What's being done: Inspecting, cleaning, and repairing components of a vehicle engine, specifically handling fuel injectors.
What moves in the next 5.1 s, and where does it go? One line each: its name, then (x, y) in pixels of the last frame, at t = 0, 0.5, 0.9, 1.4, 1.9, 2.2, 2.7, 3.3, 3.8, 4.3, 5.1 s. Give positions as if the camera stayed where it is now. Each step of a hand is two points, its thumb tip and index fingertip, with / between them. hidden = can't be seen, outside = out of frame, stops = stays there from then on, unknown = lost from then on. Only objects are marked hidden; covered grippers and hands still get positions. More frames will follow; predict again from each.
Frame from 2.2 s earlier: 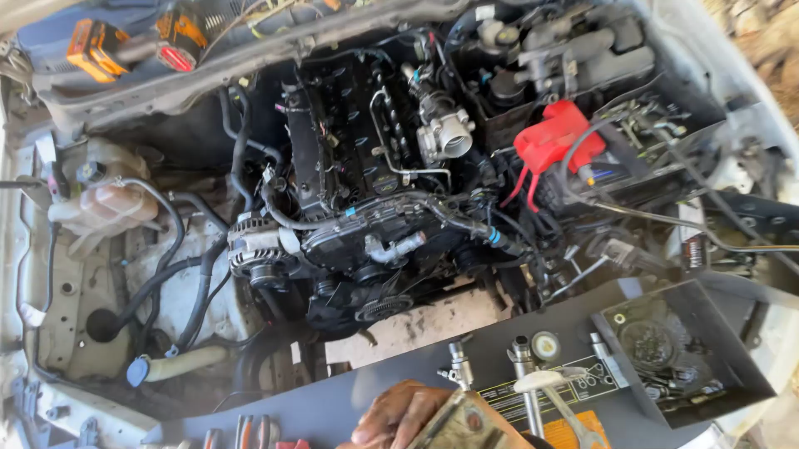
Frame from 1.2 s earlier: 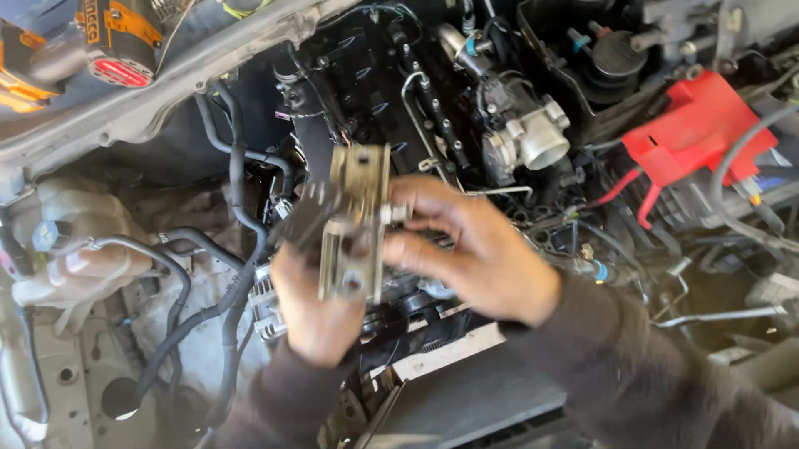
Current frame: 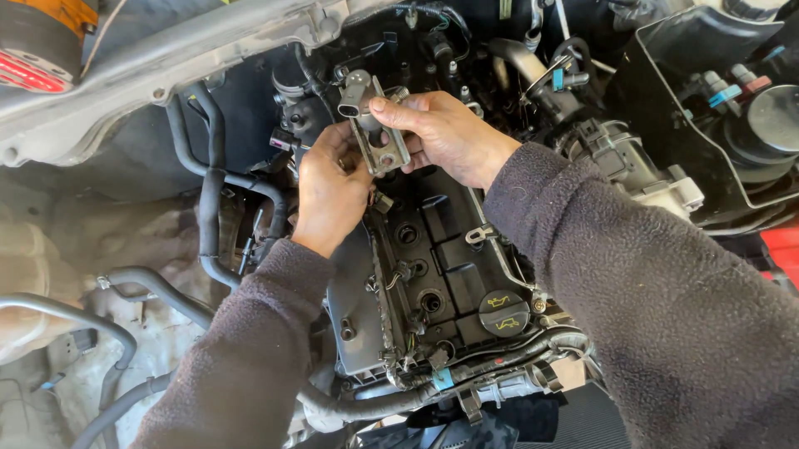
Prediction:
fuel injector with metal clamp bracket: (372, 122) (388, 113) (392, 107) (398, 102) (451, 62) (487, 44) (412, 92) (394, 137) (395, 149) (392, 159) (393, 171)
black wiring harness with connectors: (372, 243) (371, 227) (370, 225) (336, 224) (327, 233) (320, 237) stops
left hand: (375, 155)/(365, 133) (377, 210)/(374, 167) (386, 205)/(378, 181) (352, 196)/(332, 202) (344, 197)/(328, 205) (346, 197)/(329, 208) (341, 199)/(326, 205) (345, 192)/(326, 206) (345, 193)/(328, 206) (347, 195)/(327, 209) (345, 203)/(328, 210)
right hand: (370, 106)/(383, 131) (386, 122)/(392, 125) (392, 113)/(395, 120) (397, 106)/(404, 118) (473, 42)/(452, 51) (512, 42)/(489, 39) (420, 100)/(414, 113) (396, 142)/(406, 151) (392, 158)/(401, 162) (395, 174)/(398, 167) (412, 202)/(386, 149)

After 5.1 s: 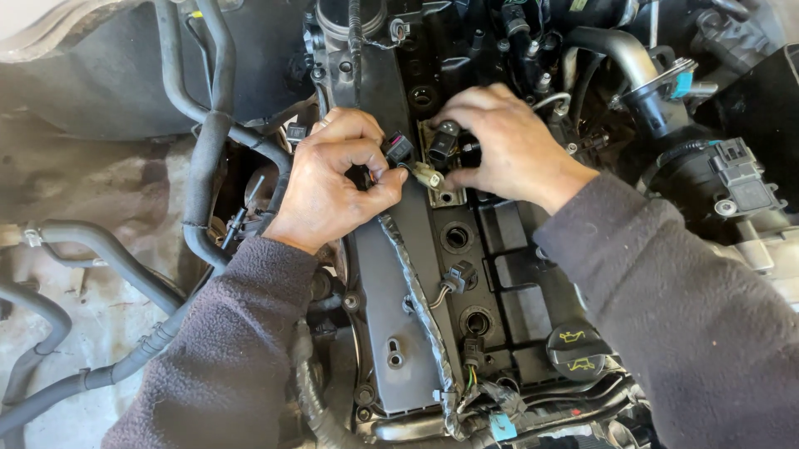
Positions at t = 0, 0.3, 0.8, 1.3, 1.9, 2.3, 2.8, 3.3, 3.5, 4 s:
fuel injector with metal clamp bracket: (443, 152) (444, 154) (443, 153) (447, 151) (463, 188) (464, 184) (459, 165) (453, 163) (456, 163) (443, 150)
black wiring harness with connectors: (385, 222) (385, 223) (386, 220) (410, 234) (430, 262) (430, 262) (430, 262) (430, 262) (430, 262) (418, 220)
left hand: (395, 181)/(374, 186) (396, 181)/(374, 186) (402, 171)/(376, 184) (439, 161)/(426, 126) (442, 159)/(424, 135) (449, 151)/(426, 142) (458, 144)/(417, 147) (453, 144)/(419, 145) (455, 139)/(424, 139) (418, 126)/(419, 128)
right hand: (456, 194)/(441, 123) (458, 199)/(435, 136) (449, 195)/(436, 127) (451, 192)/(436, 124) (454, 196)/(434, 122) (455, 192)/(438, 131) (453, 188)/(435, 119) (493, 67)/(481, 41) (525, 70)/(519, 53) (481, 164)/(479, 128)

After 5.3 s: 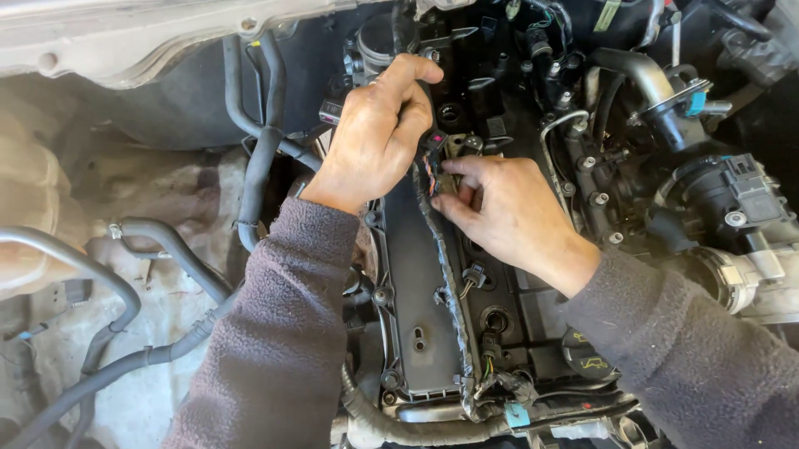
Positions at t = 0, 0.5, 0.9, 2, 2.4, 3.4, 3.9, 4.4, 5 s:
black wiring harness with connectors: (424, 206) (420, 208) (420, 207) (431, 213) (426, 210) (437, 214) (418, 215) (432, 211) (446, 201)
left hand: (417, 111)/(438, 77) (401, 136)/(426, 124) (393, 144)/(422, 130) (399, 141)/(427, 139) (396, 150)/(422, 143) (395, 190)/(406, 151) (396, 183)/(414, 145) (403, 180)/(406, 149) (405, 187)/(420, 146)
right hand: (447, 205)/(449, 180) (489, 183)/(485, 160) (471, 155)/(465, 138) (437, 215)/(420, 215) (441, 186)/(450, 222) (431, 210)/(455, 186) (463, 163)/(451, 137) (483, 178)/(471, 156) (487, 184)/(477, 159)

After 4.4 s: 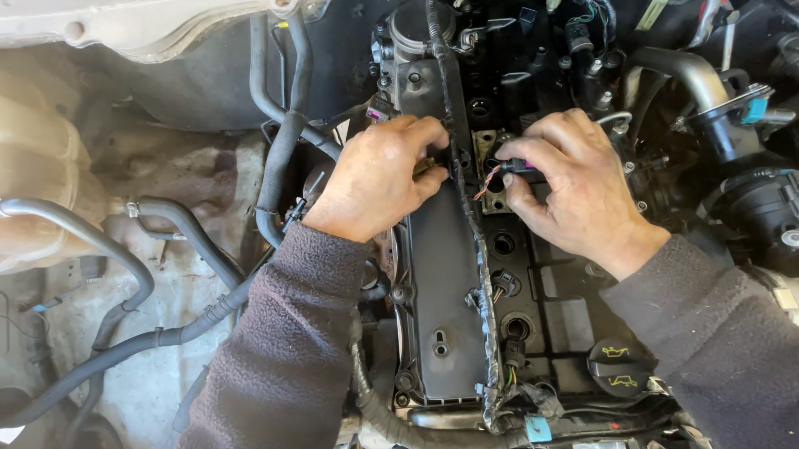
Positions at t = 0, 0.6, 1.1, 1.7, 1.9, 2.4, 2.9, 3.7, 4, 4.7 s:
black wiring harness with connectors: (469, 210) (477, 202) (472, 206) (481, 217) (480, 215) (490, 219) (488, 220) (490, 222) (489, 223) (493, 228)
pale plug on a sensor cable: hidden hidden hidden hidden hidden hidden (396, 175) (410, 185) (410, 185) (421, 193)
left hand: (432, 174)/(438, 142) (434, 182)/(453, 140) (415, 192)/(422, 163) (351, 207)/(343, 208) (364, 213)/(357, 211) (276, 175)/(273, 172) (422, 214)/(415, 173) (401, 215)/(394, 194) (394, 197)/(390, 194) (414, 203)/(412, 198)
right hand: (516, 177)/(505, 154) (520, 184)/(512, 157) (515, 183)/(516, 155) (444, 178)/(436, 163) (443, 180)/(435, 164) (449, 181)/(438, 163) (450, 184)/(439, 160) (449, 182)/(441, 162) (449, 181)/(441, 162) (447, 192)/(439, 171)

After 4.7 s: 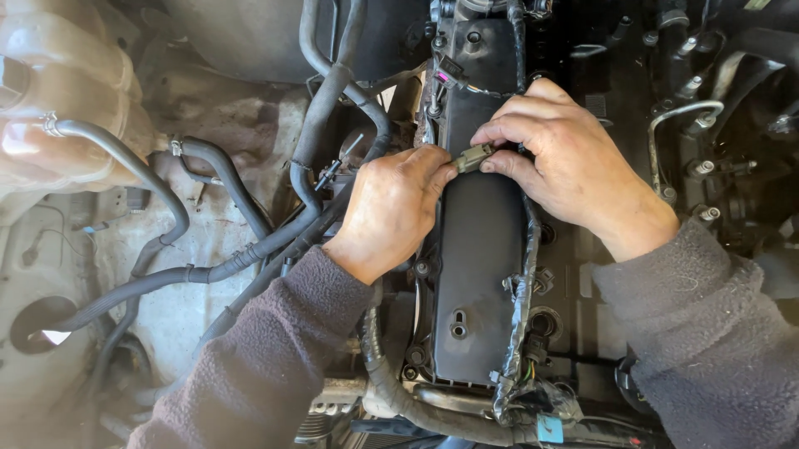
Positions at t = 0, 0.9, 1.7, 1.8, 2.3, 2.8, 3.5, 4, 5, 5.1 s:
black wiring harness with connectors: (529, 212) (534, 199) (525, 218) (521, 222) (507, 218) (511, 214) (508, 222) (504, 231) (483, 193) (483, 193)
pale plug on a sensor cable: (457, 165) (486, 162) hidden hidden hidden hidden hidden hidden (605, 304) (605, 304)
left hand: (448, 174)/(446, 168) (446, 173)/(444, 164) (553, 161)/(542, 150) (549, 165)/(536, 155) (535, 169)/(526, 168) (559, 136)/(556, 126) (563, 133)/(565, 116) (554, 136)/(554, 125) outside outside
right hand: (486, 167)/(481, 144) (547, 100)/(537, 75) (568, 95)/(568, 98) (566, 96)/(568, 97) (583, 71)/(575, 88) (669, 27)/(606, 59) (768, 15)/(645, 42) (724, 147)/(723, 153) outside outside

